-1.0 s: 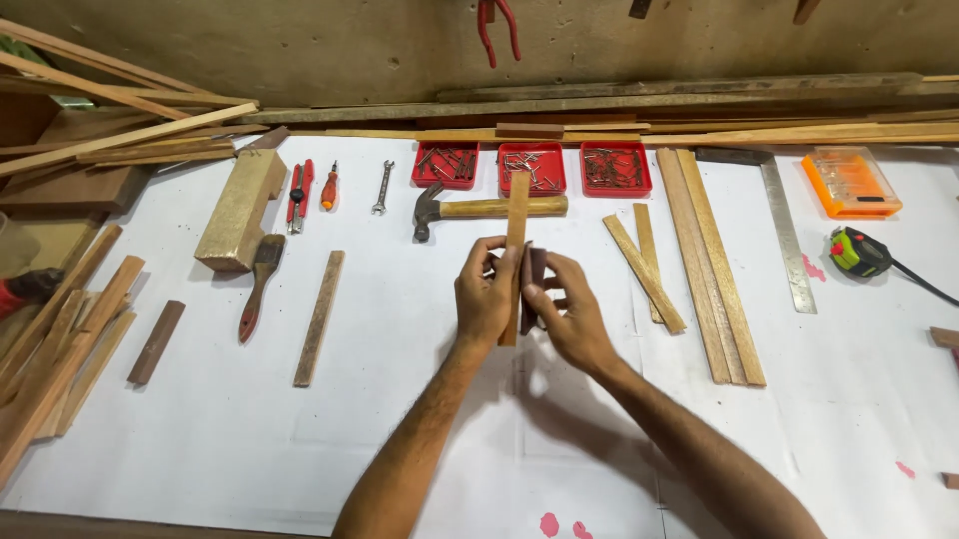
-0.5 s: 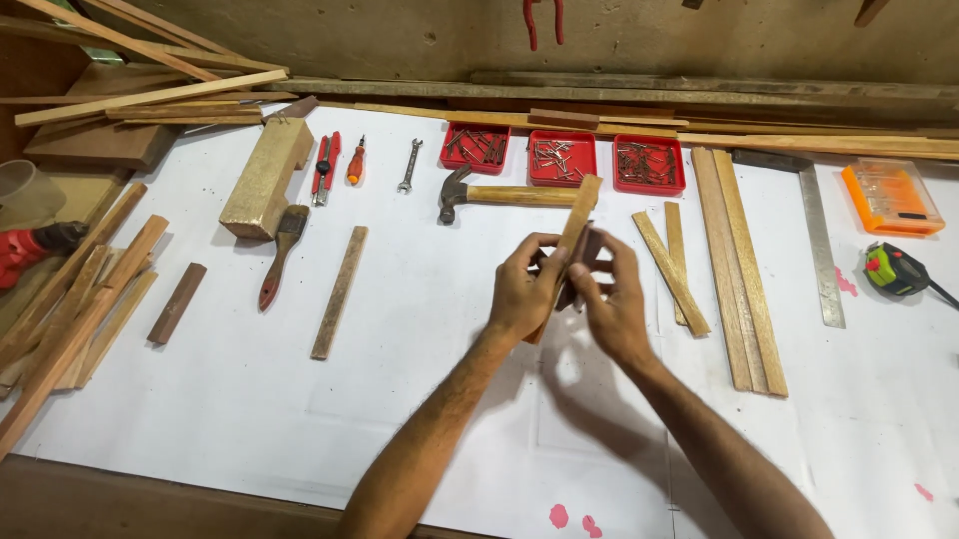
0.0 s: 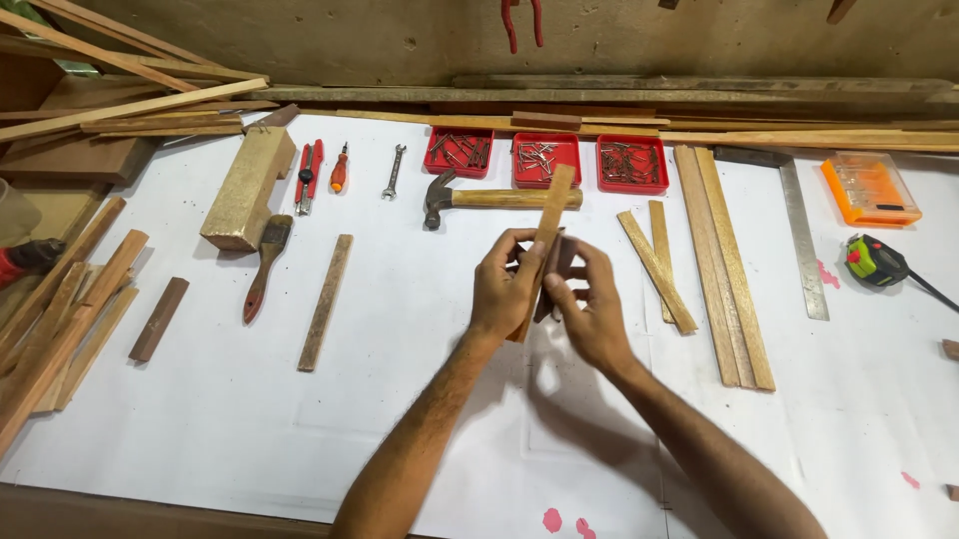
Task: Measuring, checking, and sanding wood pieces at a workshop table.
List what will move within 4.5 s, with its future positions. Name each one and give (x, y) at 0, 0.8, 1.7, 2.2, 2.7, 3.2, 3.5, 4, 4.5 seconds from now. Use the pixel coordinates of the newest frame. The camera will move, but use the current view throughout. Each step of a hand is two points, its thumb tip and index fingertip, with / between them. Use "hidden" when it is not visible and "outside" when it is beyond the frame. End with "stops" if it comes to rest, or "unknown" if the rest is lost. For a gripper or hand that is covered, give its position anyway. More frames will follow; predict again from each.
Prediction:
light brown wood strip: (542, 249) (562, 287) (500, 237) (475, 228) (466, 225) (458, 217) (498, 227) (496, 227) (490, 219)
dark sandpaper block: (556, 275) (628, 223) (594, 245) (572, 260) (565, 265) (555, 253) (547, 255) stops
left hand: (540, 245)/(543, 240) (567, 282)/(567, 281) (499, 233)/(473, 208) (471, 224)/(447, 203) (465, 222)/(443, 202) (460, 218)/(448, 207) (511, 242)/(504, 227) (506, 241)/(497, 224) (496, 233)/(491, 217)
right hand: (554, 279)/(573, 243) (623, 225)/(639, 201) (599, 245)/(595, 222) (568, 264)/(579, 234) (561, 272)/(572, 239) (546, 290)/(544, 253) (538, 295)/(524, 263) stops

